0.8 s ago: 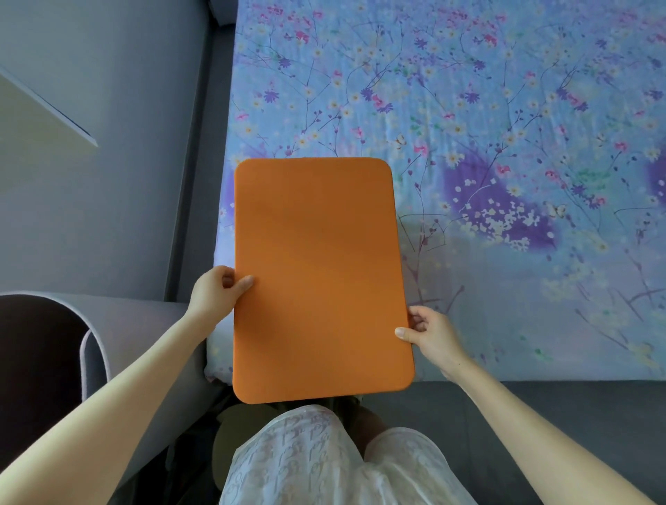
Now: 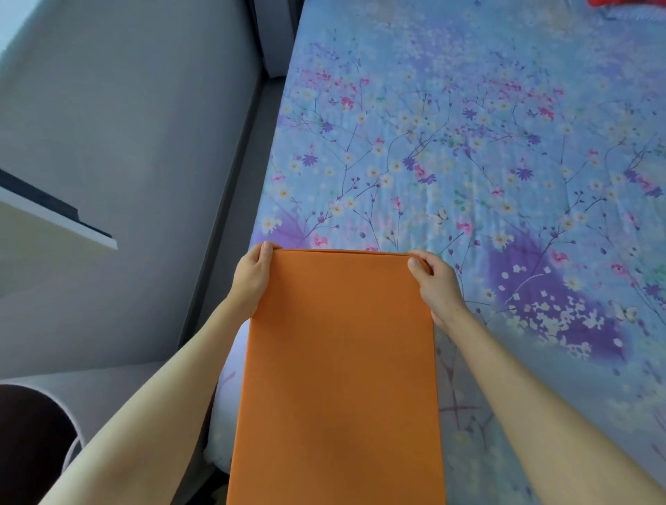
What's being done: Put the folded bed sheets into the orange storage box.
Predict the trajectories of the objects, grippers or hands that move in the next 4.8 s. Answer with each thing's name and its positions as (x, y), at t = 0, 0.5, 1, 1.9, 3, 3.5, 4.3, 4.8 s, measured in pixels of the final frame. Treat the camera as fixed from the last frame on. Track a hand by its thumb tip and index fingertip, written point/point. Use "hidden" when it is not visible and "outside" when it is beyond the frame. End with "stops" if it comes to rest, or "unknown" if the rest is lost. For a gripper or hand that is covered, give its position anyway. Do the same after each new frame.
orange storage box lid: (341, 381) (339, 371) (336, 362) (338, 390) (317, 371) (348, 380) (349, 380) (349, 386)
left hand: (268, 240)/(285, 249) (289, 239)/(290, 258) (285, 233)/(288, 243) (255, 343)/(254, 352) outside outside outside outside/(235, 494)
right hand: (411, 260)/(407, 251) (389, 247)/(395, 263) (383, 238)/(392, 260) (435, 382)/(438, 386) outside/(435, 465) outside/(450, 499) outside/(443, 478) (425, 497)/(442, 461)

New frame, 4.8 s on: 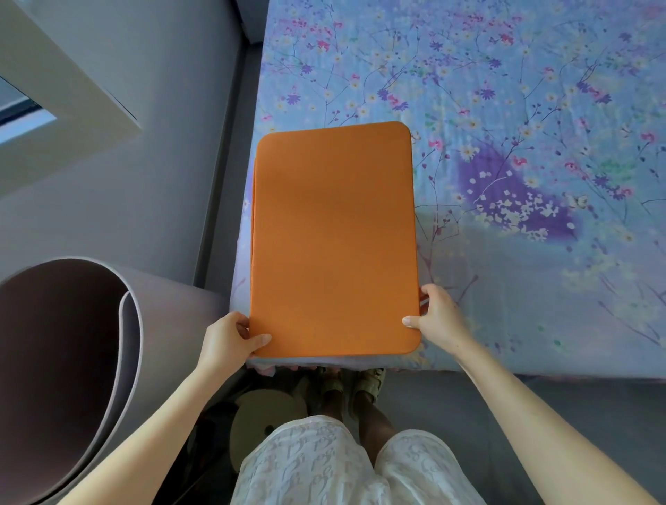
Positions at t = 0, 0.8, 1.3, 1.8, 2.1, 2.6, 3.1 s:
orange storage box lid: (335, 239) (330, 245) (328, 246) (326, 224) (324, 219) (326, 239) (325, 250)
left hand: (270, 334)/(253, 324) (257, 252)/(257, 257) (255, 165)/(261, 171) (265, 156)/(263, 157) (264, 153)/(266, 151) (267, 130)/(264, 142) (255, 208)/(263, 227)
right hand: (400, 315)/(413, 293) (397, 252)/(401, 253) (377, 178)/(380, 176) (371, 147)/(381, 147) (380, 149)/(378, 150) (397, 199)/(392, 227) (405, 262)/(397, 297)

